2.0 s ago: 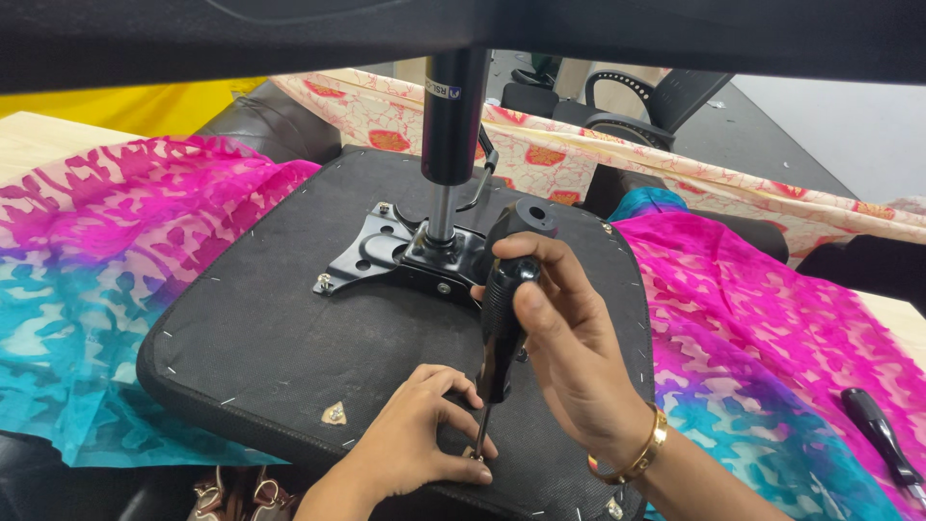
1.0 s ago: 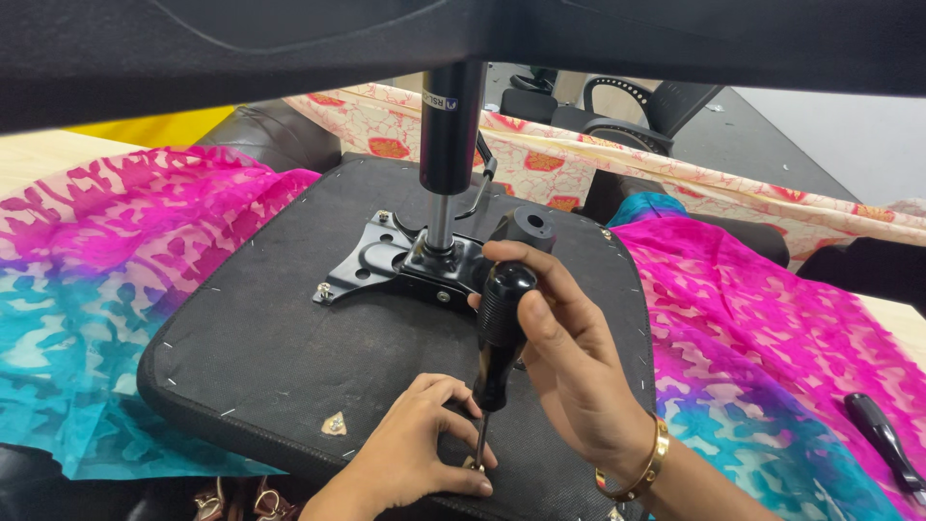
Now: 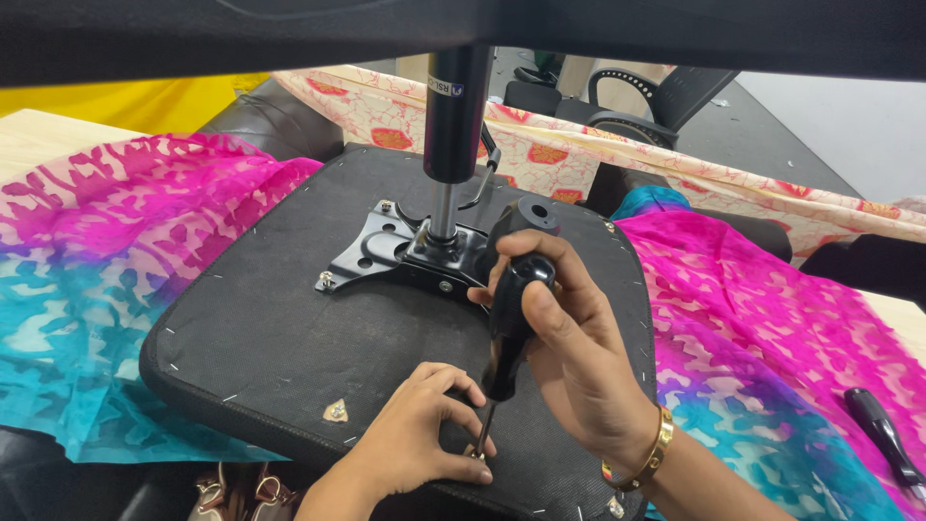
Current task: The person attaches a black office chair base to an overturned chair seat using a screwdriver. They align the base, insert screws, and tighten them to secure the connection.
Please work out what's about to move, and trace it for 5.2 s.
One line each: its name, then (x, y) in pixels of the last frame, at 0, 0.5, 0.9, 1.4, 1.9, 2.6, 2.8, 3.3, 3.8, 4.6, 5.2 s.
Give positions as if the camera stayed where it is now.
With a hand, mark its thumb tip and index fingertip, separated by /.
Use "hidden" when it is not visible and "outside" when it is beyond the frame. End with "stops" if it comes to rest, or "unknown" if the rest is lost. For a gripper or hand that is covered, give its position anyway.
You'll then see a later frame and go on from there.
right hand: (536, 282)/(500, 245) (560, 273)/(508, 251) (540, 284)/(489, 266) (540, 288)/(491, 266) (548, 280)/(497, 271) (572, 271)/(495, 250) (552, 285)/(497, 257) (540, 280)/(492, 261) (555, 276)/(520, 256) (582, 259)/(514, 246) (579, 271)/(509, 266)

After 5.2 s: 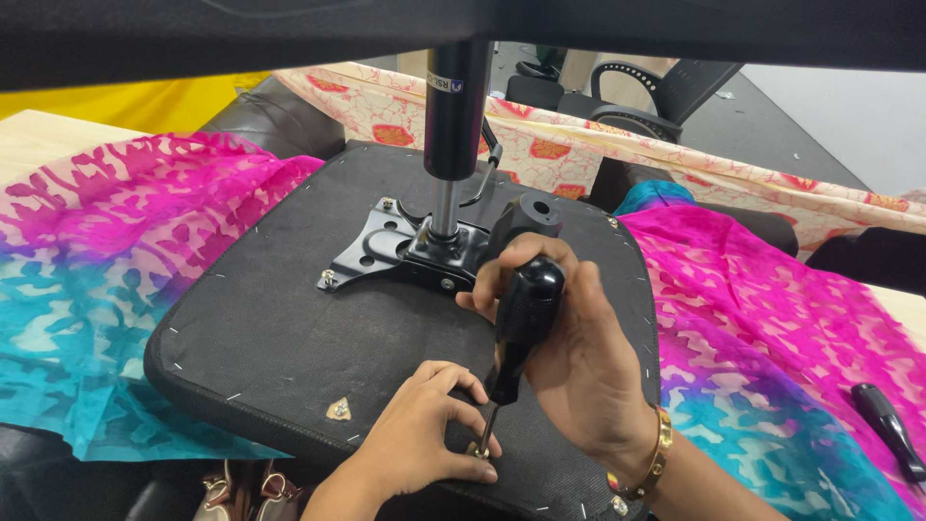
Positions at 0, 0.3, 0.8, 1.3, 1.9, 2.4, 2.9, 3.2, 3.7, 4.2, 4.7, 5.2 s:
black-handled screwdriver: (511, 353) (518, 349) (507, 352) (621, 330) (574, 371) stops
left hand: (490, 485)/(488, 456) (489, 484)/(485, 456) (492, 482)/(482, 458) (504, 481)/(477, 452) (505, 469)/(483, 456) (495, 465)/(480, 441) (502, 448)/(467, 440) (489, 468)/(484, 462) (496, 468)/(482, 447) (494, 440)/(459, 438) (495, 464)/(480, 455) (498, 456)/(472, 441)
right hand: (583, 268)/(511, 262) (561, 272)/(530, 224) (554, 276)/(519, 239) (709, 245)/(683, 222) (580, 321)/(597, 288) (576, 319)/(588, 290) stops

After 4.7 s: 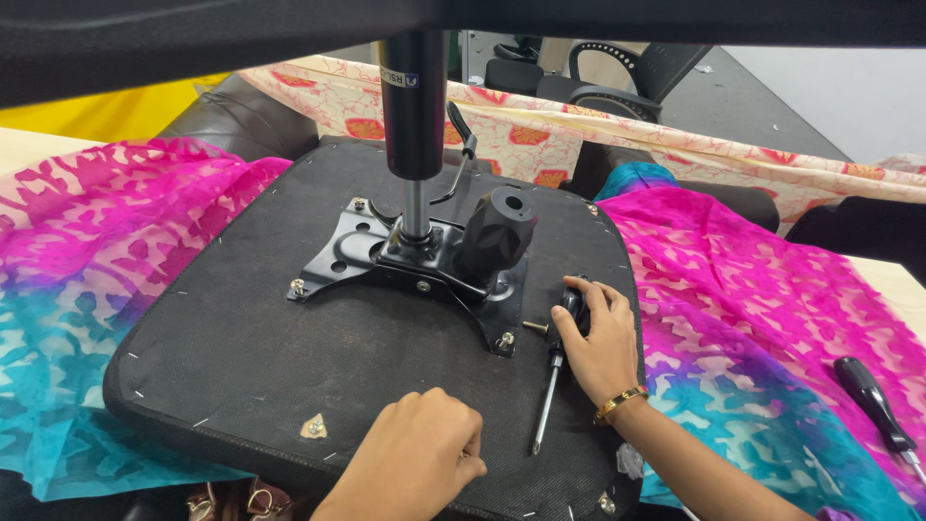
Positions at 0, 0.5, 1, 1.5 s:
left hand: (477, 468)/(461, 460) (479, 461)/(453, 446) (471, 457)/(442, 457) (457, 426)/(448, 476)
right hand: (558, 313)/(569, 282) (558, 313)/(570, 282) (560, 312)/(572, 281) (510, 360)/(521, 327)

